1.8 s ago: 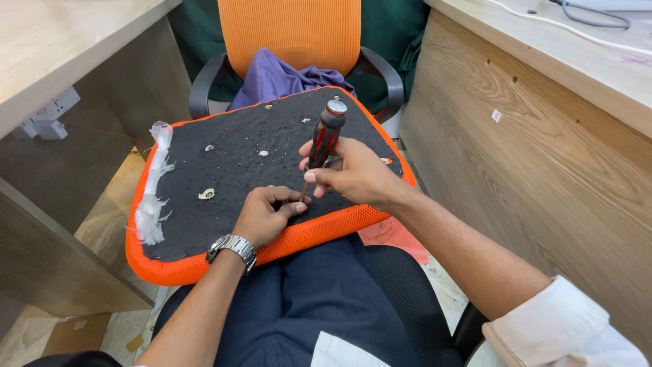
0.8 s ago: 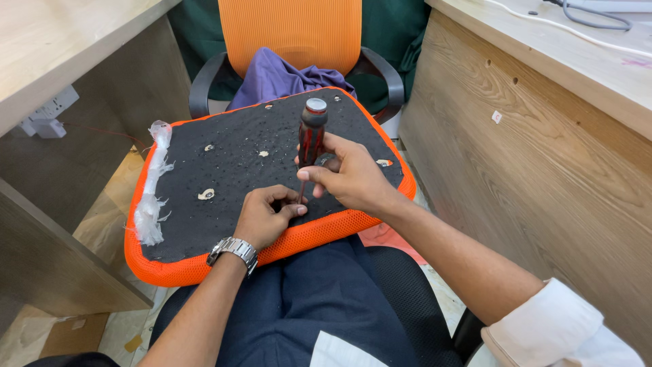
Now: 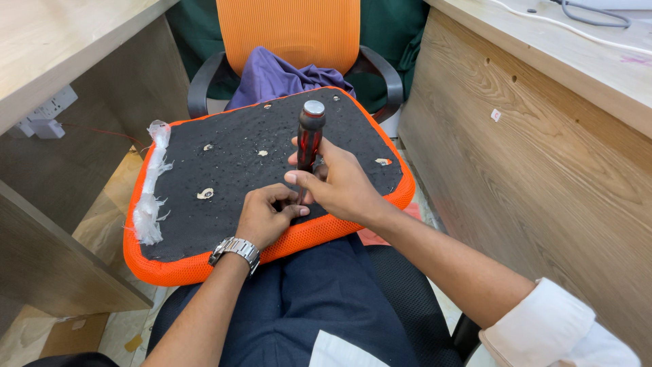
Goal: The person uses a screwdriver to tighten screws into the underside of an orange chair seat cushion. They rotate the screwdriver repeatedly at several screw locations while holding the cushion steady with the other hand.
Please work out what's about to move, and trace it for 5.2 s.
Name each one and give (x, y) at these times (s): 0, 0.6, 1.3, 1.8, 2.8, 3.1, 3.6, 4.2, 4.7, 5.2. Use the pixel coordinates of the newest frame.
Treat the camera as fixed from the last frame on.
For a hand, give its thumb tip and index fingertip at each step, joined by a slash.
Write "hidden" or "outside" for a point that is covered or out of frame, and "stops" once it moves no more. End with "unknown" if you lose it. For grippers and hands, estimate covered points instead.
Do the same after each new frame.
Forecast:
right hand: (291, 178)/(296, 145) (299, 170)/(296, 143) (297, 181)/(306, 164) (301, 176)/(314, 152) (284, 175)/(303, 151) (304, 172)/(298, 150) (296, 173)/(305, 149) (289, 170)/(295, 151) (299, 172)/(291, 142) (303, 172)/(301, 143)

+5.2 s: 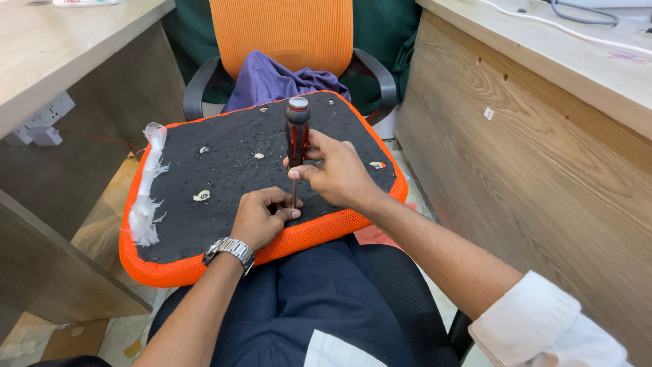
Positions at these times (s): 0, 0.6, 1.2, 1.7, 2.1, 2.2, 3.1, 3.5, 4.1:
red and black screwdriver: (296, 145) (293, 146) (293, 165) (289, 210) (329, 196) (332, 195) (345, 166) (309, 164) (322, 147)
orange seat cushion with black underside: (261, 175) (261, 176) (265, 172) (268, 172) (279, 170) (278, 172) (262, 177) (272, 175) (267, 176)
left hand: (298, 213)/(297, 205) (297, 210)/(299, 203) (205, 213)/(192, 195) (171, 216)/(159, 224) (198, 208)/(197, 214) (183, 182)/(182, 187) (224, 244)/(185, 227) (284, 254)/(256, 241) (293, 209)/(299, 197)
right hand: (294, 172)/(292, 143) (291, 173)/(289, 146) (279, 174)/(277, 157) (293, 216)/(284, 199) (327, 198)/(324, 185) (331, 198)/(326, 185) (352, 171)/(345, 157) (288, 170)/(293, 161) (305, 161)/(316, 140)

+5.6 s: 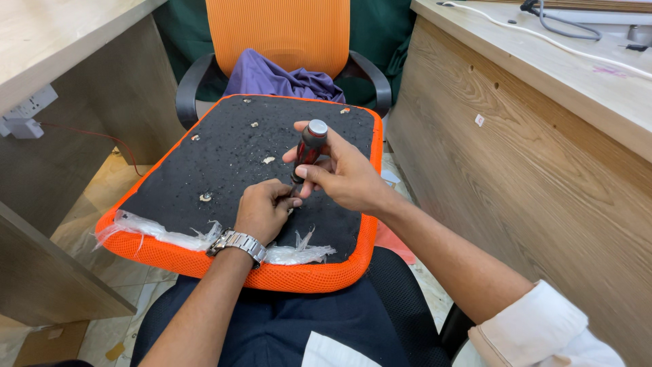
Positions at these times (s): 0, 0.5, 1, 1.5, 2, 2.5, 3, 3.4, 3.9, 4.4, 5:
right hand: (302, 168)/(297, 131) (304, 166)/(298, 131) (294, 168)/(296, 136) (295, 173)/(298, 141) (296, 174)/(297, 145) (294, 181)/(295, 158) (292, 183)/(295, 163) (298, 178)/(294, 152) (297, 182)/(289, 154) (295, 178)/(294, 150) (295, 184)/(300, 157)

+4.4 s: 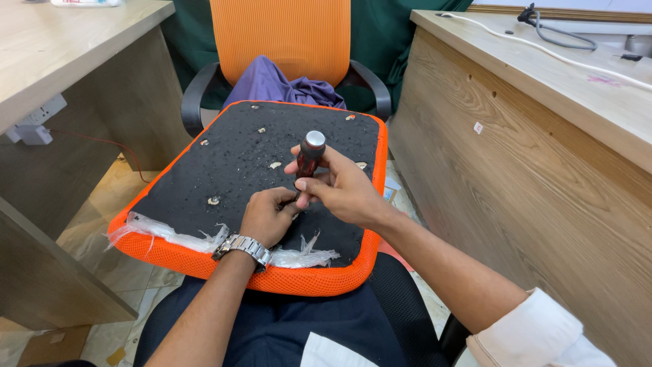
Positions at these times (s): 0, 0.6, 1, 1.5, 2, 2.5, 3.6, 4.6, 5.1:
red and black screwdriver: (308, 164) (310, 165) (309, 166) (325, 169) (324, 160) (316, 157) (311, 156) (329, 163) (316, 159)
right hand: (297, 182)/(295, 155) (297, 188)/(301, 162) (297, 187)/(298, 164) (296, 187)/(311, 169) (300, 183)/(316, 166) (307, 180)/(306, 154) (302, 177)/(299, 152) (307, 182)/(317, 159) (307, 174)/(311, 144)

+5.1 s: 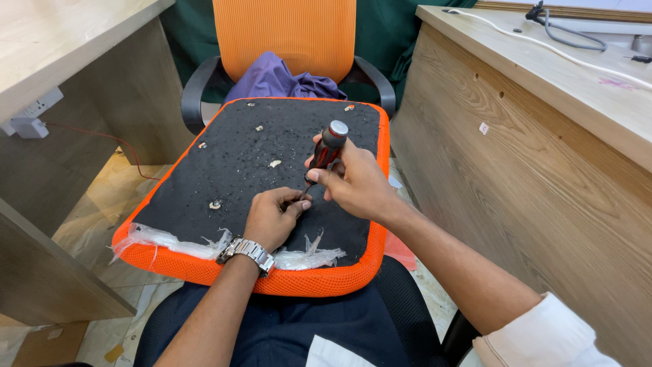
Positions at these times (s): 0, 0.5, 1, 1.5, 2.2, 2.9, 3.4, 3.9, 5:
right hand: (312, 174)/(316, 143) (309, 168)/(312, 136) (313, 171)/(315, 147) (308, 174)/(311, 145) (307, 172)/(311, 147) (303, 181)/(311, 157) (299, 181)/(311, 158) (305, 179)/(317, 157) (306, 175)/(303, 141)

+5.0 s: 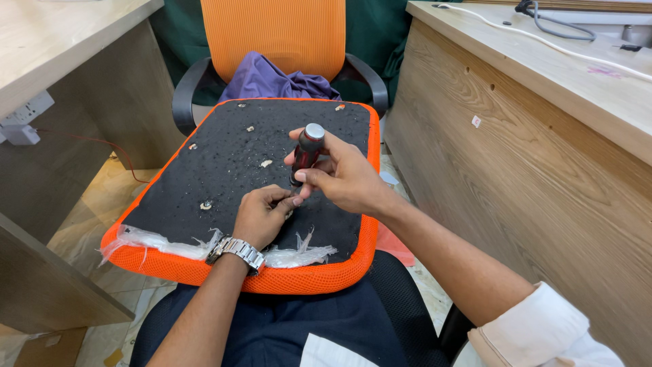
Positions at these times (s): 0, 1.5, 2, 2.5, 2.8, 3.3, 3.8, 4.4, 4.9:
right hand: (297, 173)/(293, 140) (288, 180)/(299, 161) (287, 178)/(303, 164) (291, 176)/(304, 160) (294, 176)/(300, 154) (296, 171)/(297, 148) (298, 173)/(301, 150) (294, 173)/(301, 149) (303, 166)/(303, 135)

